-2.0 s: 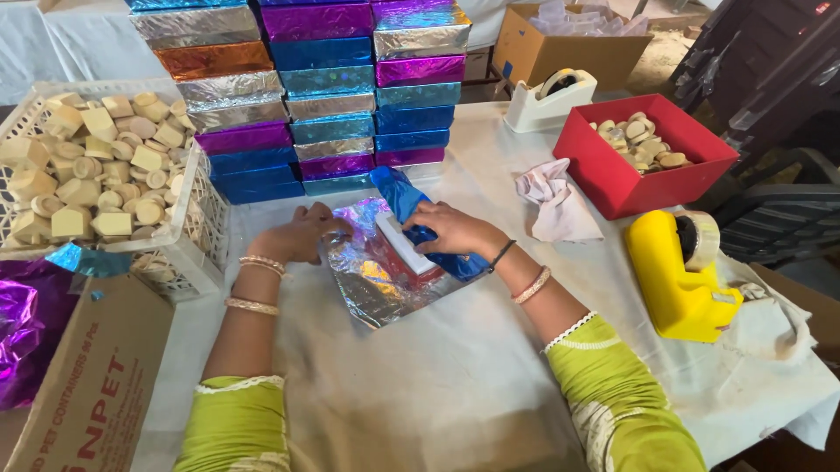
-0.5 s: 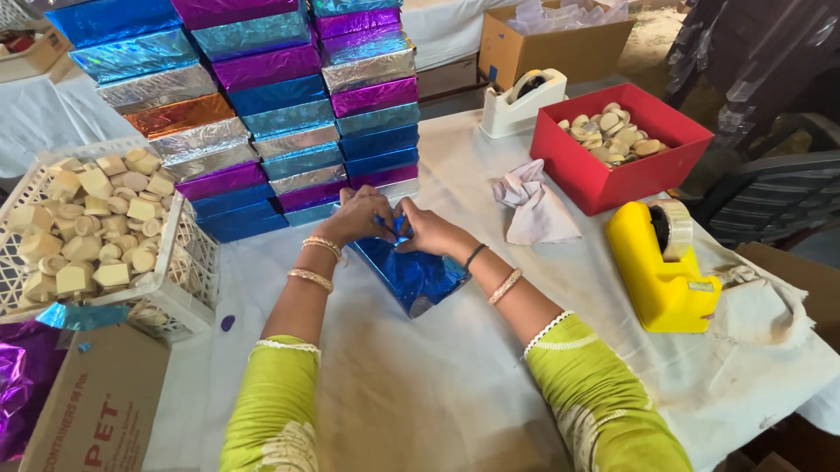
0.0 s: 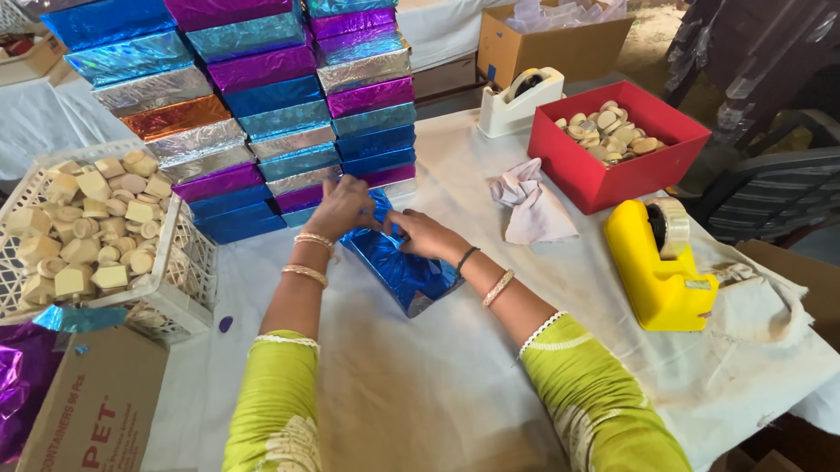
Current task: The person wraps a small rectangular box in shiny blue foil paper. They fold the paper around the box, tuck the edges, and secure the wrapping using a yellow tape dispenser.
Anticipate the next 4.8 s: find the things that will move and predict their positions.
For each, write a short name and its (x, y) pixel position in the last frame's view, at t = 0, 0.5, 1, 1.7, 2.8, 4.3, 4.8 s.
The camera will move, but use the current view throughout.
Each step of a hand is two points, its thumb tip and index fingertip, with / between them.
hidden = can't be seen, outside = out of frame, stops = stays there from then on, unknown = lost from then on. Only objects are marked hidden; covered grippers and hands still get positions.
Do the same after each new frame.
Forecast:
left hand: (377, 231)/(366, 222) (353, 204)/(351, 195) (380, 235)/(382, 225) (386, 235)/(391, 222) (394, 245)/(385, 246) (424, 264)/(390, 231) (423, 265)/(389, 230)
right hand: (401, 248)/(390, 228) (402, 250)/(386, 239) (401, 247)/(393, 227) (401, 246)/(398, 218) (404, 247)/(400, 228) (725, 261)/(734, 248) (724, 275)/(723, 276)

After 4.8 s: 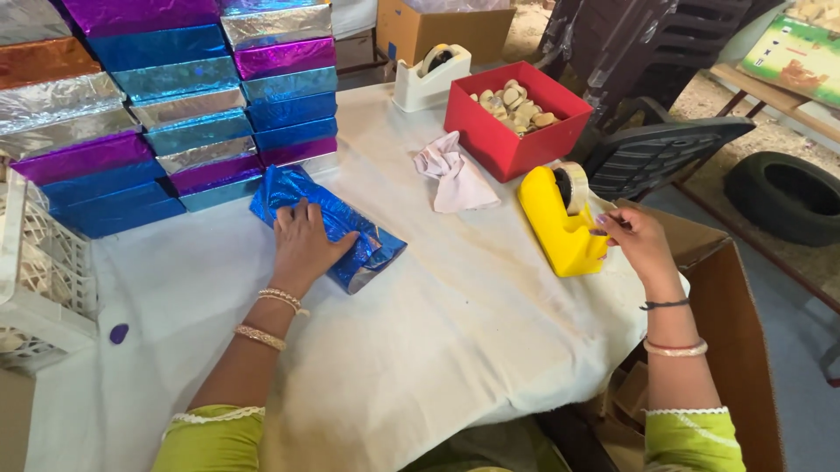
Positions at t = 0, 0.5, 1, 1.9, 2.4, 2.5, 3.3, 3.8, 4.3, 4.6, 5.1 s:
piece of clear tape: (600, 207) (603, 217) (610, 223) (617, 250) (601, 265) (594, 271) (346, 204) (345, 204) (348, 212) (342, 205) hidden
right hand: (604, 218)/(603, 220) (610, 224)/(604, 221) (622, 229)/(626, 224) (625, 255)/(630, 256) (608, 267)/(613, 267) (595, 270)/(599, 266) (344, 213)/(345, 209) (344, 216)/(347, 200) (350, 210)/(361, 203) (345, 201)/(355, 198) (343, 198)/(348, 197)

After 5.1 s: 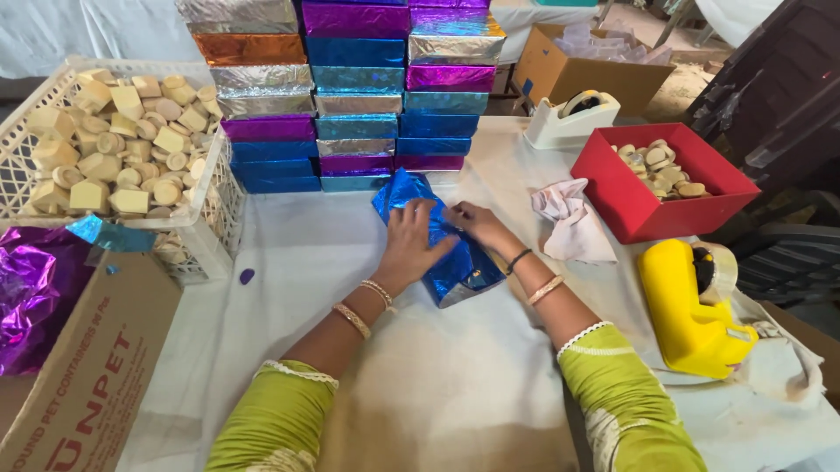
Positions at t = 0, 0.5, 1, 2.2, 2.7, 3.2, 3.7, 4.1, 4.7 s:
shiny blue foil wrapping paper: (438, 239) (440, 237) (441, 211) (451, 224) (451, 224) (449, 220) (448, 223) (441, 221) (451, 211)
small red and white box: hidden hidden (437, 165) (462, 188) hidden hidden hidden hidden hidden
left hand: (456, 249)/(433, 207) (419, 222)/(384, 190) (437, 200)/(385, 150) (462, 181)/(445, 179) (477, 182)/(451, 190) (456, 207)/(438, 190) (456, 189)/(455, 181) (462, 173)/(442, 173) (460, 224)/(449, 218)
right hand: (446, 214)/(449, 214) (440, 216)/(442, 208) (457, 216)/(456, 170) (457, 206)/(461, 183) (453, 207)/(451, 171) (451, 206)/(450, 176) (455, 208)/(449, 180) (448, 207)/(447, 168) (447, 203)/(461, 184)

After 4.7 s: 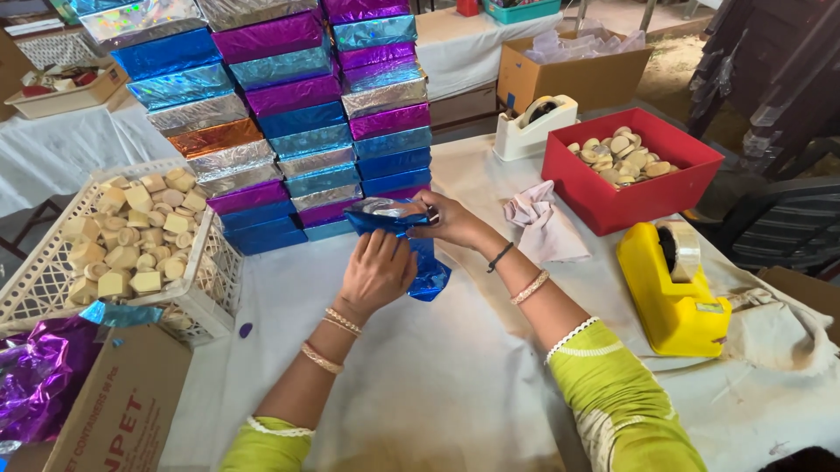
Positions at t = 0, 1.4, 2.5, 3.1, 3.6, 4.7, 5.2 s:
left hand: (413, 253)/(403, 249) (426, 259)/(410, 224) (425, 265)/(415, 232) (425, 269)/(413, 235) (425, 272)/(414, 231) (423, 268)/(414, 228) (369, 226)/(350, 198)
right hand: (410, 234)/(421, 214) (416, 191)/(417, 175) (421, 215)/(418, 192) (419, 218)/(414, 198) (420, 212)/(421, 194) (427, 219)/(413, 204) (420, 222)/(404, 218)

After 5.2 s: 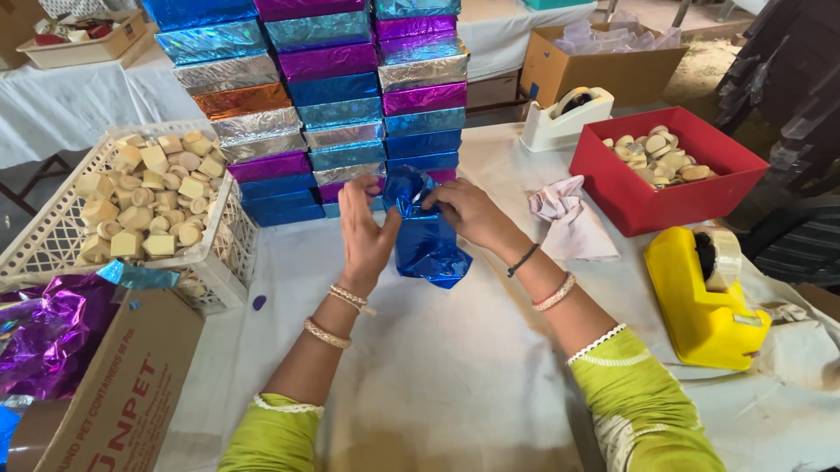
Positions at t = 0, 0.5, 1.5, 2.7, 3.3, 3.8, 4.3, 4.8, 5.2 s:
left hand: (393, 210)/(376, 179) (422, 213)/(393, 177) (408, 191)/(396, 168) (404, 208)/(395, 189) (401, 206)/(402, 202) (395, 211)/(386, 209) (398, 212)/(406, 204) (400, 215)/(413, 205) (398, 222)/(422, 206)

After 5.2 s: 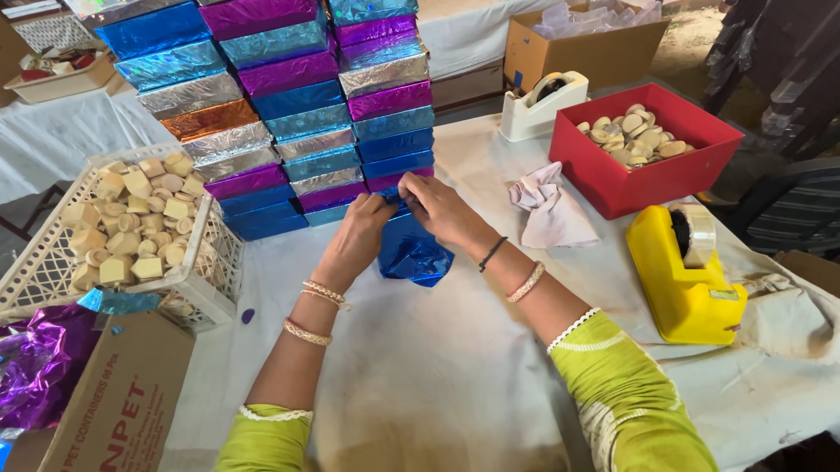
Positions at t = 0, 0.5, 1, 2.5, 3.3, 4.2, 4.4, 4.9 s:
left hand: (376, 226)/(399, 207) (389, 227)/(400, 206) (402, 239)/(402, 214) (402, 244)/(400, 210) (401, 246)/(404, 201) (368, 196)/(368, 190) (368, 193)/(373, 197) (374, 195)/(367, 187)
right hand: (411, 207)/(405, 191) (416, 200)/(413, 185) (400, 193)/(386, 178) (395, 188)/(397, 181) (400, 192)/(399, 184) (394, 191)/(389, 179) (396, 187)/(390, 179) (388, 186)/(391, 176)

